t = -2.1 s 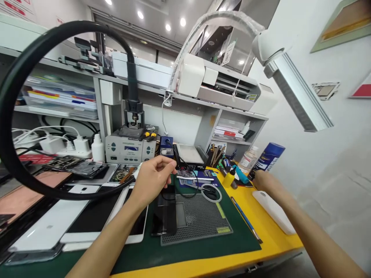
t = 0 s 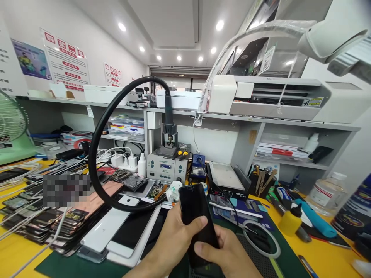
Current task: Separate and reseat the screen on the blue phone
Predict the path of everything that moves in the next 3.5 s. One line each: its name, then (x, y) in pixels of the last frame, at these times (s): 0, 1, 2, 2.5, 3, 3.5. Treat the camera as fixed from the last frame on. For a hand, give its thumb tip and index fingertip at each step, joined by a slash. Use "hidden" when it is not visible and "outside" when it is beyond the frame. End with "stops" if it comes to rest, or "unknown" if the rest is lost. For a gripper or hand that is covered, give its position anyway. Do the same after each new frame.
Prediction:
blue phone with black screen: (199, 228) (201, 235) (203, 239) (205, 240) (205, 240) (224, 275)
left hand: (208, 214)/(202, 211) (195, 197)/(189, 208) (193, 200)/(200, 199) (194, 196)/(199, 199) (203, 217)/(209, 215) outside
right hand: (196, 245)/(193, 239) (198, 251)/(195, 248) unknown

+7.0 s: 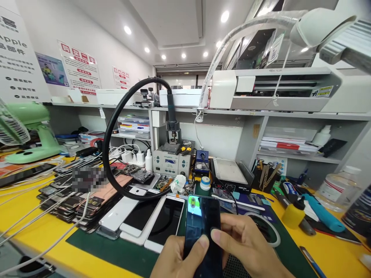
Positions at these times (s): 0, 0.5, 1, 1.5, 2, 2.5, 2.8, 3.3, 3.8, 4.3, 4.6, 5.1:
blue phone with black screen: (203, 238) (202, 242) (200, 249) (203, 250) (202, 255) (207, 218) (208, 226) (204, 240) (205, 242) (205, 233) (207, 237) (207, 231)
right hand: (209, 237)/(200, 233) (206, 241)/(199, 243) (203, 246)/(209, 254) (205, 240)/(210, 249) (204, 245)/(207, 256) (215, 229)/(212, 232) (219, 227)/(207, 216) (209, 237)/(204, 242) (210, 243)/(200, 241) (211, 235)/(213, 246) (214, 218)/(215, 235) (214, 234)/(201, 225)

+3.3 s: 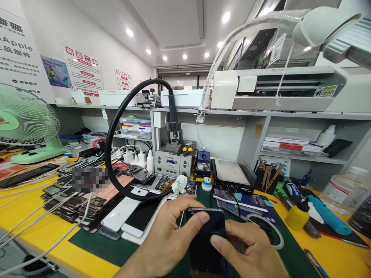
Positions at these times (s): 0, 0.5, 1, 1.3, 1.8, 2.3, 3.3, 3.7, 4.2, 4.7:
blue phone with black screen: (206, 241) (207, 243) (207, 234) (209, 239) (209, 232) (216, 235) (210, 227) (212, 220) (209, 221) (209, 223)
left hand: (205, 216)/(209, 215) (205, 216)/(208, 220) (206, 220)/(209, 220) (209, 197)/(207, 204) (201, 198)/(203, 204) (214, 214)/(219, 209) (213, 206)/(215, 211) (215, 215)/(216, 216) (213, 199)/(213, 204) (213, 196)/(214, 195)
right hand: (212, 239)/(206, 243) (212, 244)/(202, 242) (213, 236)/(215, 248) (216, 219)/(217, 236) (216, 235)/(203, 227) (218, 228)/(210, 220) (208, 226)/(206, 235) unknown

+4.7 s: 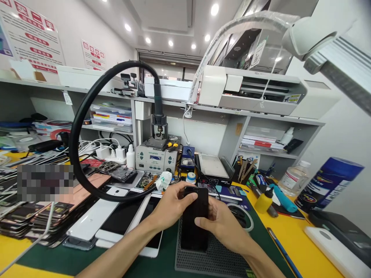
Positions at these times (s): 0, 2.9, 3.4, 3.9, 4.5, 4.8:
blue phone with black screen: (195, 219) (205, 221) (207, 204) (207, 207) (200, 213) (198, 213)
left hand: (199, 192)/(200, 191) (198, 194)/(208, 197) (209, 213)/(213, 201) (211, 212)/(211, 216) (205, 207)/(205, 217) (207, 210)/(203, 218)
right hand: (195, 220)/(191, 202) (201, 200)/(195, 196) unknown

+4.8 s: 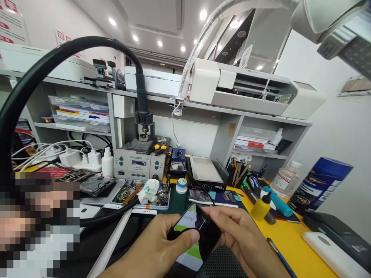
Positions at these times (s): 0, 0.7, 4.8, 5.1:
left hand: (203, 237)/(198, 247) (190, 254)/(194, 244) (182, 240)/(181, 233) outside/(184, 232)
right hand: (211, 208)/(197, 212) (211, 209)/(205, 201) (197, 235)/(191, 234) (203, 241)/(192, 226)

